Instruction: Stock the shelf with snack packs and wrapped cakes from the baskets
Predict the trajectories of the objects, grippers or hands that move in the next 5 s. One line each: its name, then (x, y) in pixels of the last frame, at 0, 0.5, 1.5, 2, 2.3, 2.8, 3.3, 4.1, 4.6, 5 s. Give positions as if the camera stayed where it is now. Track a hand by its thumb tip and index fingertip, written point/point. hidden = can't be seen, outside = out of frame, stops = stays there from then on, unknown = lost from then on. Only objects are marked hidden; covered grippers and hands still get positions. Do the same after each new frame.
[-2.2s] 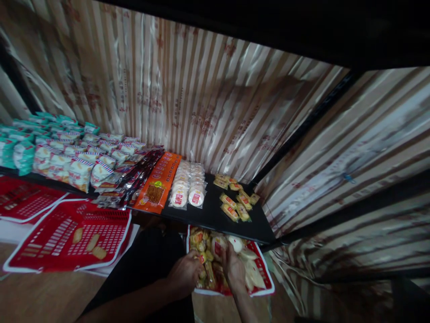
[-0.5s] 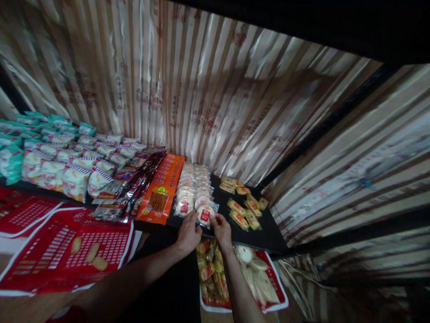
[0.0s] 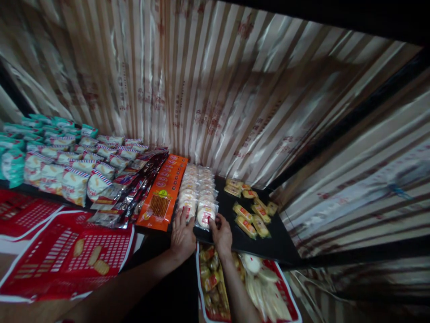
round white rice cracker pack: (251, 262) (251, 262) (253, 268) (234, 274) (218, 267) (205, 247) (186, 221) (186, 216) stops
left hand: (189, 234)/(195, 218) (189, 234)/(194, 217) (208, 283)/(219, 276) (212, 278)/(214, 270) (214, 264)/(209, 261) (202, 256)/(195, 255) (179, 240)/(184, 231) (181, 237)/(184, 221) (180, 238)/(185, 223) (187, 247)/(196, 236)
right hand: (212, 219)/(217, 215) (210, 219)/(216, 212) (241, 272)/(242, 261) (248, 288)/(245, 278) (235, 276)/(234, 265) (207, 259)/(206, 252) (193, 225)/(199, 218) (191, 223)/(194, 212) (229, 263)/(229, 253) (248, 272)/(250, 262)

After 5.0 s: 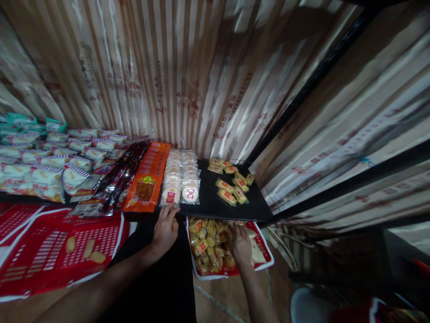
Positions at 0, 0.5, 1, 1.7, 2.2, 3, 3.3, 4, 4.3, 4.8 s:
round white rice cracker pack: hidden hidden hidden (193, 235) (187, 226) (190, 200) stops
left hand: (173, 221)/(181, 210) (181, 248)/(194, 247) (183, 250)/(193, 250) (189, 252)/(196, 236) (181, 226)/(184, 217) (174, 220)/(180, 205) (172, 217)/(178, 203) (171, 219)/(178, 203) (171, 217)/(178, 201) (170, 218)/(178, 206)
right hand: (231, 233)/(233, 226) (231, 225)/(228, 225) (223, 240)/(215, 223) (204, 233)/(203, 224) (198, 231)/(198, 224) (198, 200)/(199, 201) (198, 199)/(204, 194) (189, 204)/(192, 196) (189, 204)/(193, 196) (196, 210)/(197, 202)

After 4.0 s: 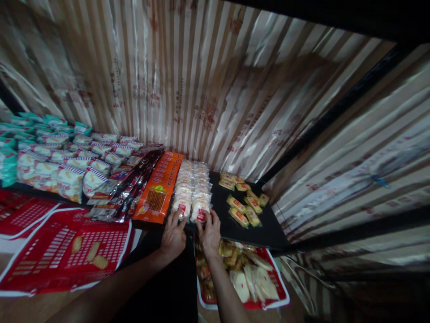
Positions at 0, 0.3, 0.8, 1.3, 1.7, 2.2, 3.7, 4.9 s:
round white rice cracker pack: hidden hidden hidden hidden hidden hidden (202, 252) (181, 214)
left hand: (180, 234)/(188, 217) (180, 231)/(188, 216) (179, 233)/(188, 220) (203, 270)/(210, 271) (199, 271)/(206, 273) (200, 273)/(205, 276) unknown
right hand: (199, 220)/(203, 211) (199, 219)/(203, 211) (206, 228)/(208, 219) (237, 251)/(240, 246) unknown

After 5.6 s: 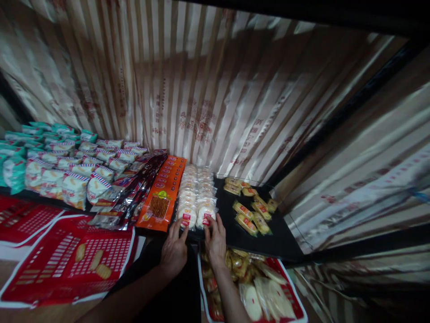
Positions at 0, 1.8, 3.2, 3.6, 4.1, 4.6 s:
round white rice cracker pack: hidden (266, 270) (184, 247) (201, 234) (205, 224) (205, 222)
left hand: (178, 245)/(189, 226) outside (176, 249)/(175, 254) (184, 246)/(188, 235) (191, 248)/(199, 238) (182, 244)/(191, 234)
right hand: (208, 226)/(208, 218) (276, 274)/(273, 272) (189, 253)/(189, 259) (206, 240)/(206, 237) (212, 228)/(216, 223) (208, 229)/(214, 218)

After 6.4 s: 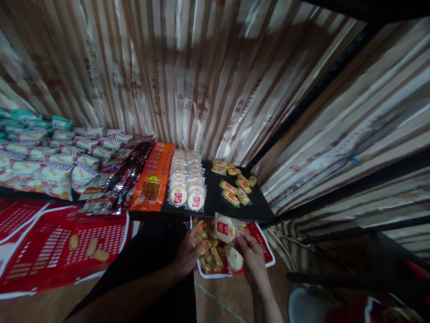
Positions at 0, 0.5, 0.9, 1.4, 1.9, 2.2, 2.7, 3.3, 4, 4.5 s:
round white rice cracker pack: (219, 241) (197, 238) (189, 237) (181, 212) (178, 201) stops
left hand: (200, 244)/(202, 231) (193, 235)/(190, 229) (184, 235)/(182, 232) (172, 225)/(176, 212) (172, 221)/(183, 205) (171, 223)/(183, 205) (173, 225)/(183, 206) (175, 224)/(183, 204) (177, 216)/(184, 204) (179, 215)/(185, 204)

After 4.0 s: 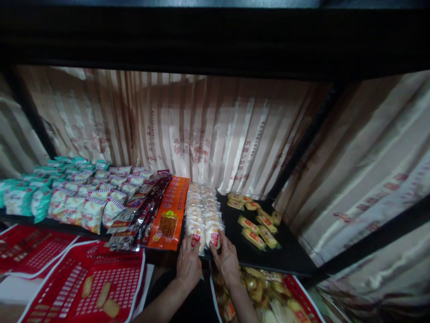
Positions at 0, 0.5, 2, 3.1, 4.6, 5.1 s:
red basket of wrapped cakes and crackers: (265, 301) (265, 301) (265, 301) (265, 301) (261, 310) hidden
left hand: (193, 258)/(200, 243) (195, 257)/(201, 244) (197, 259)/(204, 243) (191, 307)/(200, 303) (206, 281)/(207, 286) (203, 278)/(205, 280)
right hand: (214, 244)/(219, 231) (213, 243)/(219, 231) (214, 243)/(219, 230) (250, 318)/(242, 309) outside unknown

